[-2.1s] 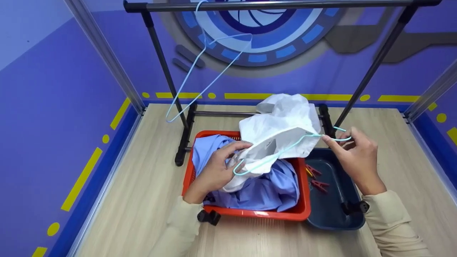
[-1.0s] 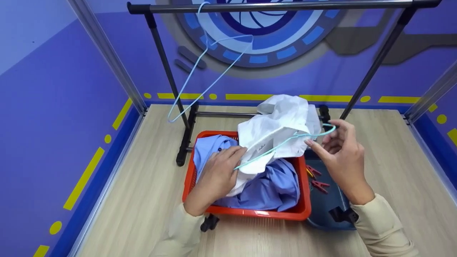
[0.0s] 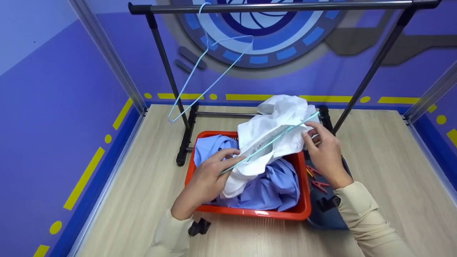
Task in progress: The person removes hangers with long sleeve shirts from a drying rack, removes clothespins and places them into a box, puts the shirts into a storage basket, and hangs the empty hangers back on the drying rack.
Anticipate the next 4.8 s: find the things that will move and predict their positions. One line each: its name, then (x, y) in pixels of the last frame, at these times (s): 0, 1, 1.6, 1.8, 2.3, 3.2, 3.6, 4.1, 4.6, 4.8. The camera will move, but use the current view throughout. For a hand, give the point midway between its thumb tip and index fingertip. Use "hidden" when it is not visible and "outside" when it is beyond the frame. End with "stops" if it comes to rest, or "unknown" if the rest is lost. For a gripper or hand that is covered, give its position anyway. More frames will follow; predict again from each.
mint green wire hanger: (268, 143) (260, 140) (255, 142) (254, 142) (251, 142) (247, 143) (246, 132) (248, 119) (252, 99) (254, 87)
left hand: (244, 166) (233, 166) (227, 168) (225, 170) (213, 172) (204, 173) (208, 166) (215, 154) (222, 138) (224, 131)

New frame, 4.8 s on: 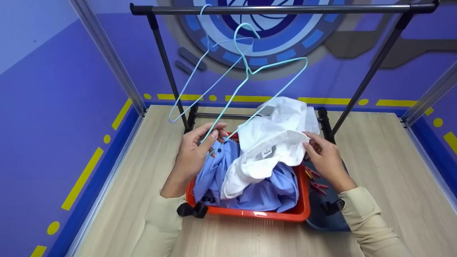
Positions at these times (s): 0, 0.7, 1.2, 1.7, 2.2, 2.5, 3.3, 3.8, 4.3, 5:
mint green wire hanger: (254, 89) (266, 72) (271, 62) (276, 59) (285, 60) (295, 61) (309, 70) (301, 61) (304, 66) (300, 67)
left hand: (224, 132) (238, 113) (246, 100) (253, 96) (264, 94) (274, 96) (291, 102) (295, 107) (291, 108) (271, 110)
right hand: (304, 141) (304, 146) (302, 144) (298, 144) (295, 145) (296, 145) (296, 147) stops

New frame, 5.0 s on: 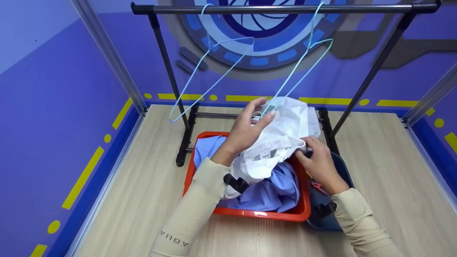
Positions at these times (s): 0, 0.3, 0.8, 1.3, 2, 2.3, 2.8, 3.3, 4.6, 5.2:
left hand: (272, 109) (264, 114) (243, 124) (251, 151) (254, 161) (253, 158) (252, 150) (255, 147) (263, 141) (277, 147)
right hand: (298, 150) (298, 149) (301, 148) (302, 148) (301, 147) (300, 146) (300, 148) (297, 150) (289, 154) (285, 154)

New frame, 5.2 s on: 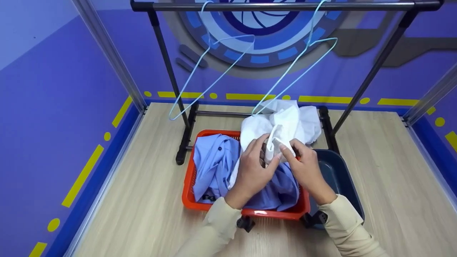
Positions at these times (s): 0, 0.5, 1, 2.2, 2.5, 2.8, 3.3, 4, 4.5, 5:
left hand: (277, 146) (281, 149) (281, 151) (280, 146) (284, 146) (282, 141) (285, 136) (296, 140) (297, 142) (301, 145)
right hand: (285, 152) (282, 152) (283, 152) (279, 159) (278, 156) (283, 147) (278, 151) (280, 135) (282, 129) (288, 127)

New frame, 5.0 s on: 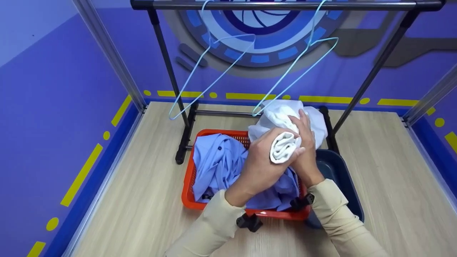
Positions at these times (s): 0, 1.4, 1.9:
left hand: (301, 146) (265, 141) (254, 139)
right hand: (288, 127) (311, 125) (321, 118)

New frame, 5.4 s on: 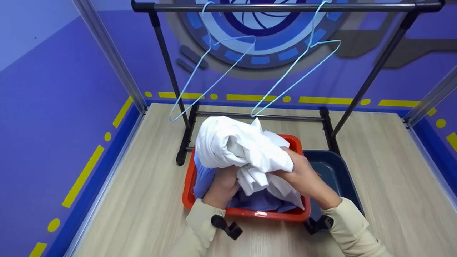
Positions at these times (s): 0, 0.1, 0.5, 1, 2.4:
white long sleeve shirt: (247, 151) (247, 153) (251, 160) stops
right hand: (270, 165) (270, 166) (273, 174) (256, 177) (256, 180)

